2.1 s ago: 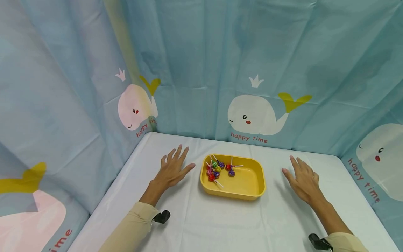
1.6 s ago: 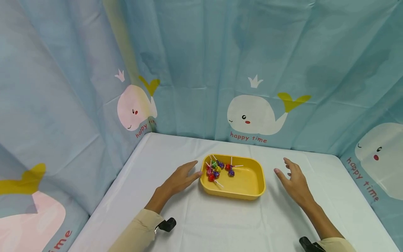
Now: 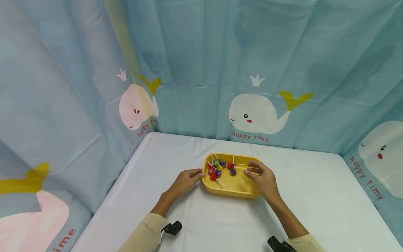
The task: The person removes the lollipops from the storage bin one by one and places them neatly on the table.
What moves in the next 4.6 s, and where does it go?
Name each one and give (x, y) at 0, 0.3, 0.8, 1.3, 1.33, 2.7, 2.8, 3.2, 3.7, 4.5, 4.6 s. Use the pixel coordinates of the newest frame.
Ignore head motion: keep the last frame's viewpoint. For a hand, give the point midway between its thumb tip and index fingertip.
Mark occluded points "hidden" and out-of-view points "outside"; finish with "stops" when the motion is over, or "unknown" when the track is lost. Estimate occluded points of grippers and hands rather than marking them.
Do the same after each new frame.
purple lollipop: (234, 170) (234, 170) (234, 170) (234, 170) (234, 170) (233, 167) (234, 167) (235, 168) (238, 167) (250, 167) (252, 167)
right hand: (243, 167) (240, 167) (234, 167) (231, 169) (230, 169) (229, 172) (230, 172) (231, 170) (235, 169) (248, 167) (250, 167)

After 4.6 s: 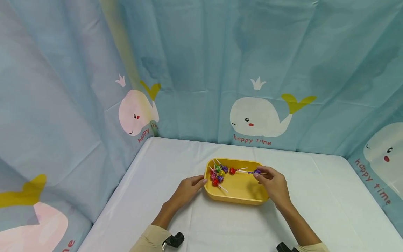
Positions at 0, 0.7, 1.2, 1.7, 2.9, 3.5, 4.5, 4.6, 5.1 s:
purple lollipop: (255, 172) (268, 175) (276, 176) (284, 180) (297, 186) stops
right hand: (253, 172) (266, 174) (275, 175) (284, 180) (298, 187) (297, 189) (297, 188) (297, 188) (299, 184)

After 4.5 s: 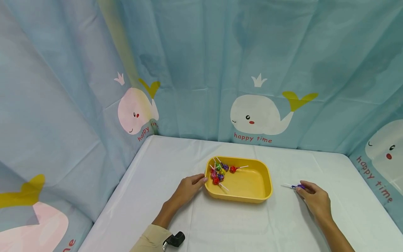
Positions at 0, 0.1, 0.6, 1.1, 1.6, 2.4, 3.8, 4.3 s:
right hand: (298, 187) (298, 186) (300, 183) (294, 179) (286, 176) (271, 174) (248, 173) (240, 172)

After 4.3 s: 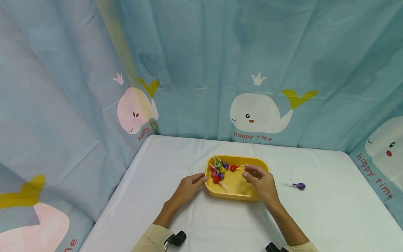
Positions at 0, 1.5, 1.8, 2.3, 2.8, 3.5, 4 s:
right hand: (240, 171) (221, 170) (220, 170) (219, 172) (217, 174) (214, 175) (214, 176)

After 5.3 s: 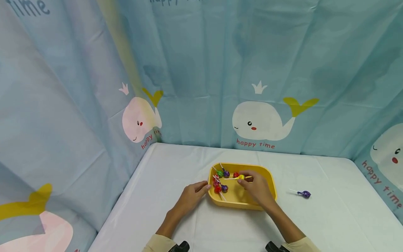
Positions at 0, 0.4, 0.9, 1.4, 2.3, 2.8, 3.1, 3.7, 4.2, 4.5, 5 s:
yellow lollipop: (239, 178) (247, 178) (261, 180) (274, 183) (300, 194) (306, 199) stops
right hand: (235, 179) (245, 179) (259, 180) (273, 183) (300, 196) (308, 202) (311, 203) (310, 203) (314, 199) (309, 195) (297, 191)

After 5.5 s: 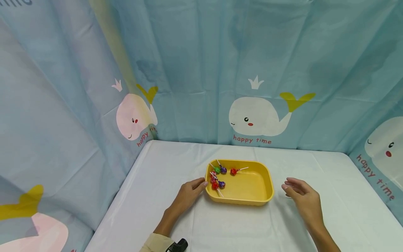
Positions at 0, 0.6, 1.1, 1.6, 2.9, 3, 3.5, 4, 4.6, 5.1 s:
right hand: (283, 182) (271, 180) (260, 178) (249, 177) (227, 175) (226, 176) (223, 177) (219, 180) (218, 183) (218, 186)

